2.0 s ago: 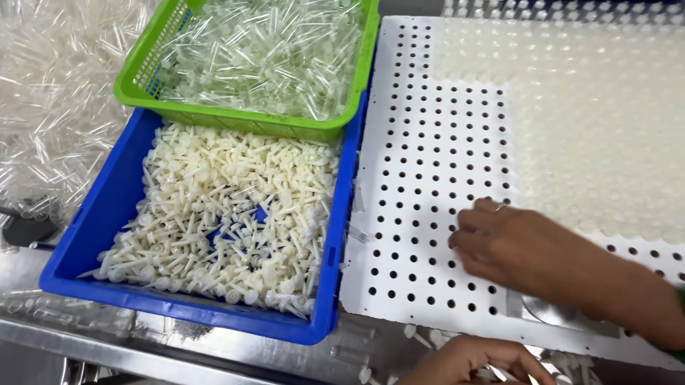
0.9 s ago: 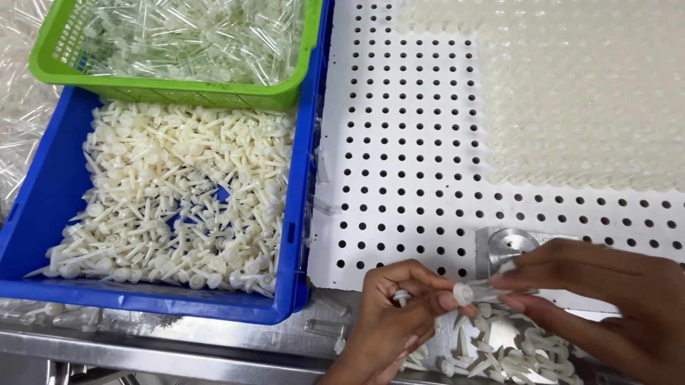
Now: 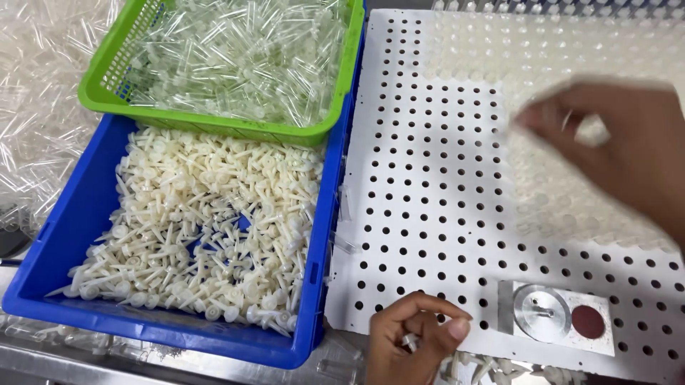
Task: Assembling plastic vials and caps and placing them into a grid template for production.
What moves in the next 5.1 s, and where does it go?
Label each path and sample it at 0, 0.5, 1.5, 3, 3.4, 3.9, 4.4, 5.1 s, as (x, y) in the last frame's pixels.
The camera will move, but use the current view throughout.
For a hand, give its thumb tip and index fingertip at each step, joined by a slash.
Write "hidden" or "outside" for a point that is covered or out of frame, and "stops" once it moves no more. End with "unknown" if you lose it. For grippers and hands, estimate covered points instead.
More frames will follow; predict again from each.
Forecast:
clear plastic vial: (345, 205) (345, 205) (551, 273) (509, 344) (506, 252) (507, 73) hidden hidden
clear plastic vial: (345, 244) (345, 244) (345, 244) (345, 244) (345, 244) (345, 244) (354, 239) (608, 296)
white stemmed cap: hidden (415, 306) outside (491, 349) hidden hidden hidden hidden
left hand: (463, 327)/(461, 322) (419, 316)/(429, 294) (462, 344)/(486, 320) (480, 355)/(468, 355) (462, 322)/(453, 314) (441, 323)/(458, 298) (430, 316)/(481, 325) (477, 366)/(477, 357)
right hand: (526, 141)/(531, 136) (456, 115)/(460, 84) (549, 296)/(538, 268) (537, 371)/(523, 344) (518, 251)/(518, 245) (482, 85)/(497, 77) (359, 258)/(360, 237) (597, 303)/(601, 289)

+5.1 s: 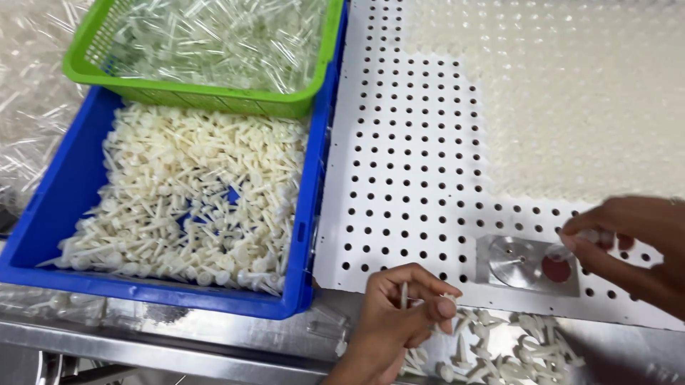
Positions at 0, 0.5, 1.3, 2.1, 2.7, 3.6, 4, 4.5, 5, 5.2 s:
clear plastic vial: (573, 245) (584, 257) (463, 296) hidden hidden hidden hidden hidden hidden hidden
clear plastic vial: hidden hidden hidden hidden (343, 224) (584, 256) (536, 289) (478, 297) (497, 81) (476, 74)
white stemmed cap: (446, 303) (461, 290) (446, 289) hidden hidden hidden hidden hidden hidden hidden
white stemmed cap: hidden hidden hidden hidden (424, 292) (456, 289) (468, 298) (457, 298) hidden hidden
left hand: (451, 300)/(451, 293) (456, 293)/(457, 286) (443, 291)/(436, 281) (410, 255)/(439, 248) (408, 264)/(443, 273) (451, 286)/(457, 272) (457, 297)/(460, 294) (448, 300)/(450, 296) (389, 282)/(376, 260) (317, 314)/(305, 304)
right hand: (560, 245)/(564, 234) (577, 276)/(576, 258) (488, 287)/(483, 275) (444, 95)/(454, 60) (360, 231)/(356, 214) (578, 270)/(579, 247) (554, 322)/(537, 287) (503, 315)/(492, 288) (484, 95)/(493, 89) (464, 81)/(481, 74)

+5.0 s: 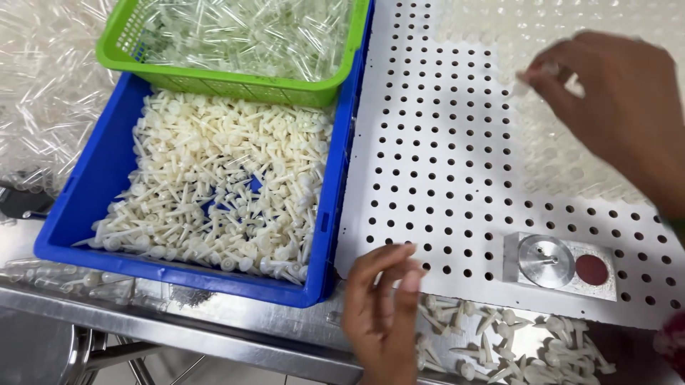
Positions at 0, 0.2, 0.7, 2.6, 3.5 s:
clear plastic vial: (541, 73) (517, 65) hidden hidden hidden
clear plastic vial: hidden hidden hidden (555, 308) (512, 209)
white stemmed cap: (334, 318) hidden hidden (471, 317) hidden
left hand: (415, 278)/(402, 256) (340, 306)/(329, 296) (331, 331)/(336, 321) (469, 319)/(476, 305) (449, 284)/(425, 232)
right hand: (526, 88)/(535, 82) (503, 72)/(522, 66) (396, 338)/(372, 315) (618, 329)/(601, 299) (527, 208)/(526, 208)

